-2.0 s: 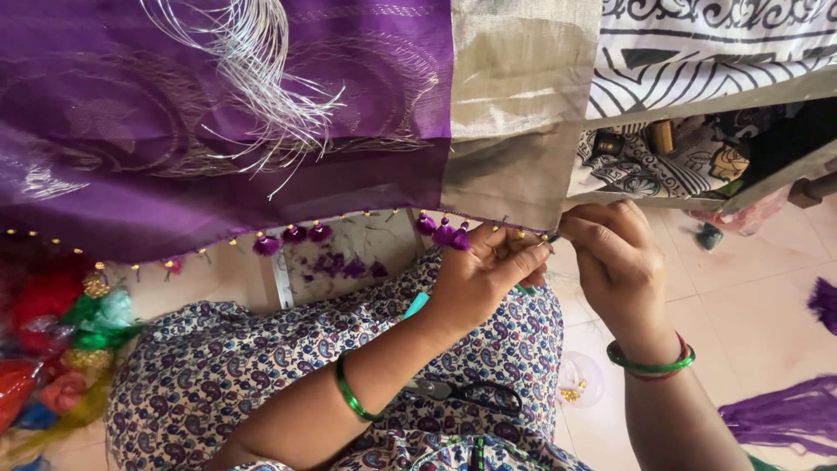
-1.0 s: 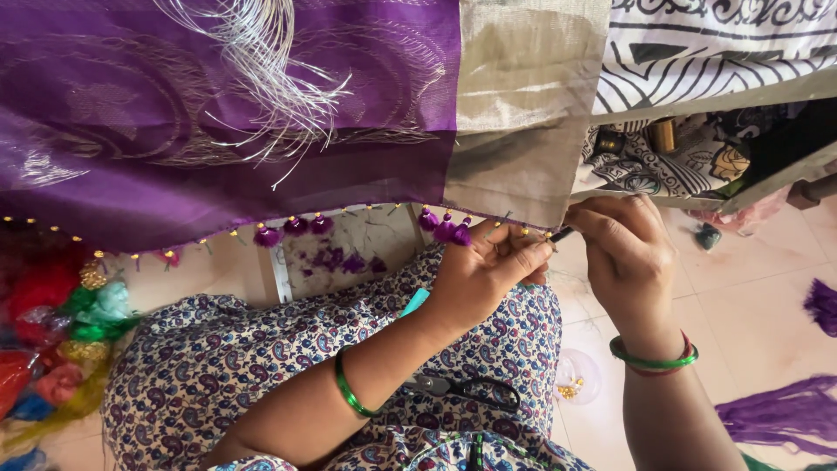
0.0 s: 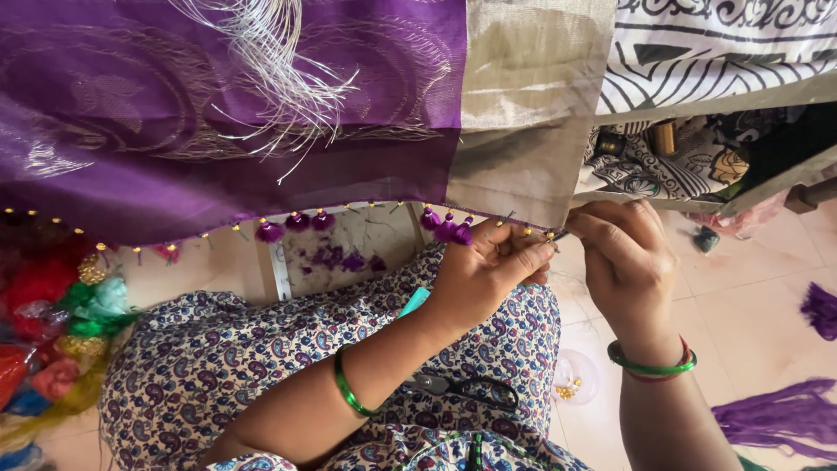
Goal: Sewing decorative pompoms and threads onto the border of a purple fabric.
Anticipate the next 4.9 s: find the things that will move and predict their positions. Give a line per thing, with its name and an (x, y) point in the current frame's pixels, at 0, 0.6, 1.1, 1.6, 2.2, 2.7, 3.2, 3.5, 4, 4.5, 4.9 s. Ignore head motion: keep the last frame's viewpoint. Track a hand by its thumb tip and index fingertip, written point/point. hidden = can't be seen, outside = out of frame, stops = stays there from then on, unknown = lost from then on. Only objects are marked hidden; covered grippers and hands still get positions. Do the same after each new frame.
dark green thread bundle with needle: (557, 235) (539, 230) (540, 265) (549, 256) (661, 191) (706, 188) (657, 321) (524, 319) (550, 241) (528, 296) (560, 289)
purple saree with gold border: (323, 111) (318, 111) (323, 109) (329, 109) (337, 114) (333, 118) (330, 113) (320, 112) (330, 98) (329, 105) (335, 95)
left hand: (545, 252)/(549, 246) (534, 245)/(528, 242) (561, 230)/(575, 236) (571, 221)/(586, 227) (574, 232)/(577, 248) (558, 230)/(562, 239) (558, 260)/(571, 241) (550, 247)/(558, 237) (543, 244)/(556, 239) (566, 230)/(576, 230) (560, 209)/(572, 212)
right hand: (591, 233)/(573, 218) (583, 252)/(579, 247) (629, 232)/(635, 239) (613, 226)/(622, 239) (774, 188)/(808, 176) unknown

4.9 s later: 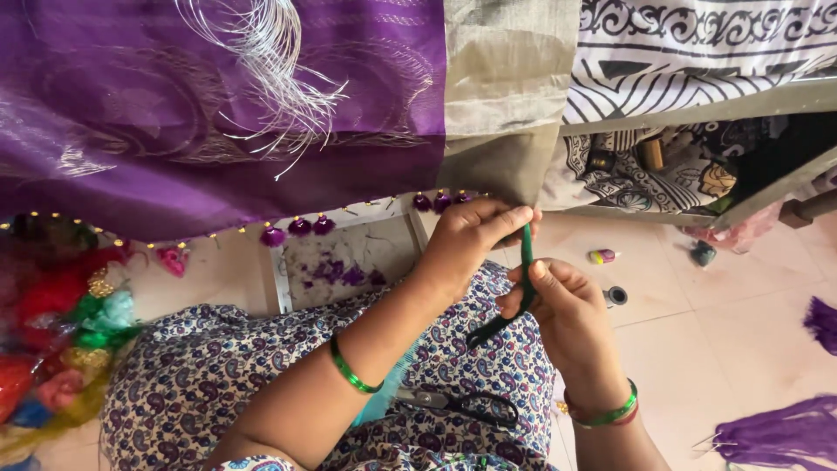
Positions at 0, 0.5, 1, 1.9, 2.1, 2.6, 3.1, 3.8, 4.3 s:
dark green thread bundle with needle: (526, 288) (526, 282) (493, 276) (490, 282) (517, 233) (488, 280) (496, 281) (516, 292) (514, 280)
purple saree with gold border: (311, 115) (310, 118) (308, 114) (309, 119) (314, 114) (299, 120) (312, 121) (342, 124) (347, 120)
left hand: (521, 213)/(534, 216) (510, 222)/(523, 216) (508, 235)/(521, 235) (518, 227)/(527, 229) (519, 243)/(514, 233) (520, 229)/(519, 231) (509, 253)/(498, 238) (540, 227)/(549, 229) (546, 228)/(544, 221)
right hand: (541, 267)/(515, 277) (543, 274)/(515, 279) (483, 303)/(467, 319) (522, 245)/(513, 232) (556, 213)/(521, 211) (507, 250)/(496, 249) (532, 222)/(514, 239) (560, 246)/(550, 247) (428, 100)/(424, 79)

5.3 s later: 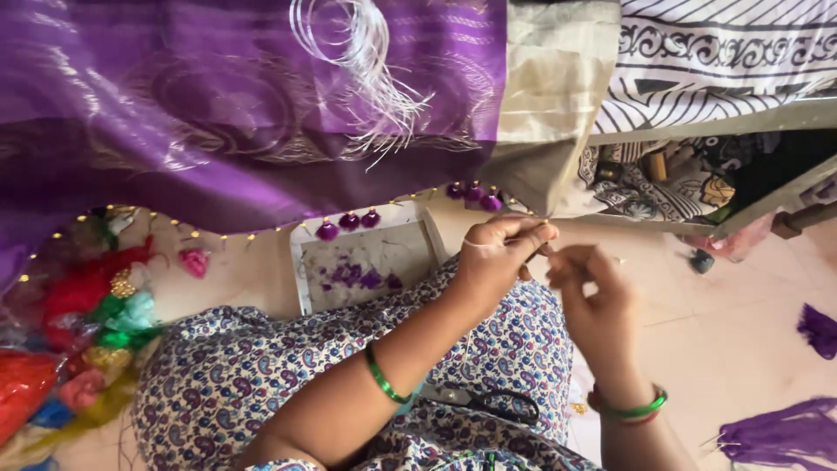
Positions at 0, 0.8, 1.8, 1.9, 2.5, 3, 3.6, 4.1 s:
dark green thread bundle with needle: (534, 255) (538, 246) (535, 247) (535, 244) (498, 235) (501, 283) (481, 238) (491, 237)
single silver thread strand: (487, 243) (643, 298) (567, 290) (562, 292) (580, 287) (555, 231) (508, 212) (525, 220)
left hand: (550, 233)/(552, 235) (538, 225)/(547, 228) (537, 222)/(548, 225) (536, 221)/(547, 224) (535, 230)/(530, 228) (547, 247)/(547, 244) (509, 229)/(514, 221) (519, 236)/(521, 227)
right hand: (566, 262)/(563, 259) (690, 281)/(684, 273) (578, 325)/(588, 280) (576, 327)/(583, 286) (614, 284)/(610, 264) (575, 231)/(571, 221) (511, 200)/(501, 194) (531, 239)/(530, 210)

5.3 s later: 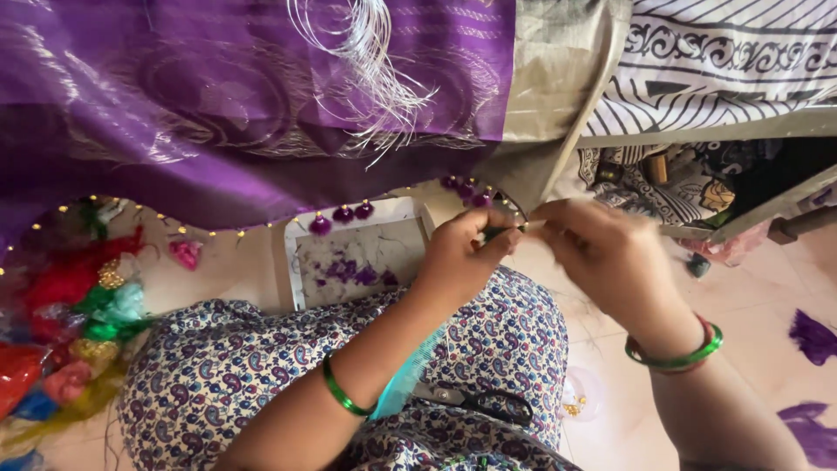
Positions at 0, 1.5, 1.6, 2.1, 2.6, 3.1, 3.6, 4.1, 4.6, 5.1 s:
dark green thread bundle with needle: (492, 235) (504, 235) (506, 236) (526, 231) (531, 224) (525, 226) (500, 280) (506, 272) (512, 259) (532, 254)
purple saree with gold border: (370, 118) (380, 107) (385, 108) (379, 114) stops
single silver thread strand: (527, 226) (532, 224) (532, 224) (532, 228) (532, 227) (542, 244) (531, 222) (544, 238) (551, 222) (552, 240)
left hand: (511, 235)/(508, 226) (527, 234)/(521, 223) (526, 236)/(517, 227) (537, 242)/(518, 243) (531, 240)/(520, 235) (537, 245)/(531, 238) (527, 235)/(523, 232) (535, 243)/(534, 239) (539, 262)/(536, 253) (516, 240)/(548, 203)
right hand: (542, 219)/(544, 212) (543, 225)/(541, 221) (544, 229)/(536, 224) (541, 233)/(535, 228) (538, 232)/(537, 226) (552, 256)/(549, 248) (546, 232)/(548, 220) (548, 253)/(550, 230) (576, 212)/(577, 213) (562, 253)/(561, 249)

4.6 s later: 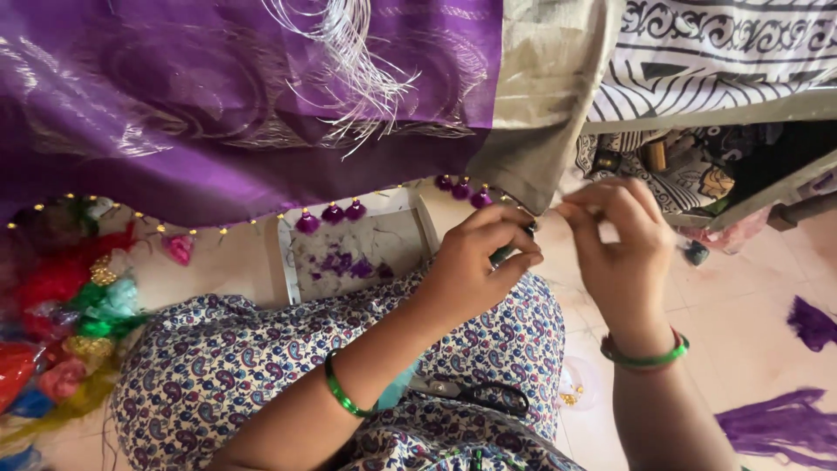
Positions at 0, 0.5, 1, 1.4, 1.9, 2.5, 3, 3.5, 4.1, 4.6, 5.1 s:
dark green thread bundle with needle: (505, 254) (525, 248) (500, 262) (494, 270) (500, 228) (500, 228) (500, 228) (500, 228) (521, 217) (486, 251) (497, 251)
black-handled scissors: (464, 391) (464, 391) (464, 391) (464, 391) (464, 391) (464, 391) (464, 391) (464, 391) (453, 410) (536, 412) (613, 315)
single silver thread strand: (544, 216) (545, 235) (529, 218) (539, 229) (550, 215) (560, 228) (568, 239) (540, 227) (528, 215) (515, 193) (525, 193)
left hand: (532, 257)/(529, 248) (508, 235)/(541, 197) (503, 207)/(500, 209) (526, 210)/(522, 216) (545, 229)/(542, 223) (548, 233)/(538, 223) (565, 252)/(558, 244) (519, 231)/(511, 231) (525, 231)/(514, 229) (508, 195)/(502, 201) (505, 206)/(506, 206)
right hand: (569, 205)/(570, 206) (556, 247)/(554, 243) (568, 241)/(539, 232) (566, 242)/(554, 231) (574, 212)/(572, 205) (568, 226)/(558, 215) (576, 243)/(576, 240) (576, 244)/(585, 248) (501, 442)/(490, 420) (559, 455)/(550, 426) (623, 371)/(628, 369)

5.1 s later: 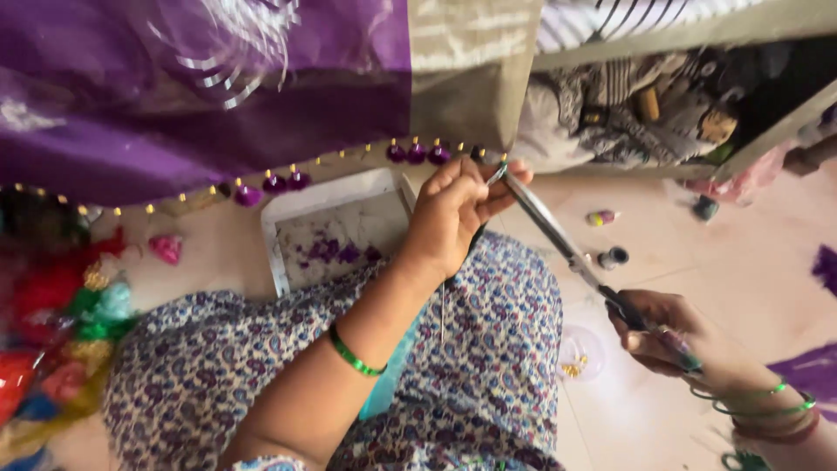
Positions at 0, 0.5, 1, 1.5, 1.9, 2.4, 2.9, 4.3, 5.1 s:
dark green thread bundle with needle: (476, 235) (456, 228) (458, 227) (453, 225) (452, 229) (452, 232) (443, 241) (420, 261) (411, 255)
black-handled scissors: (602, 288) (630, 279) (650, 251) (642, 229) (634, 223) (618, 223) (568, 201) (473, 404) (473, 404)
left hand: (480, 188)/(480, 188) (497, 173)/(485, 139) (494, 178)/(487, 157) (484, 167)/(481, 147) (483, 172)/(483, 156) (481, 172)/(489, 168) (468, 179)/(481, 180) (402, 197)/(412, 198) (401, 283)/(392, 287)
right hand: (621, 343)/(628, 340) (628, 338)/(655, 333) (646, 303)/(677, 286) (646, 293)/(682, 261) (643, 287)/(677, 253) (627, 287)/(662, 247) (592, 264)/(637, 228) (452, 338)/(438, 335) (470, 201)/(458, 196)

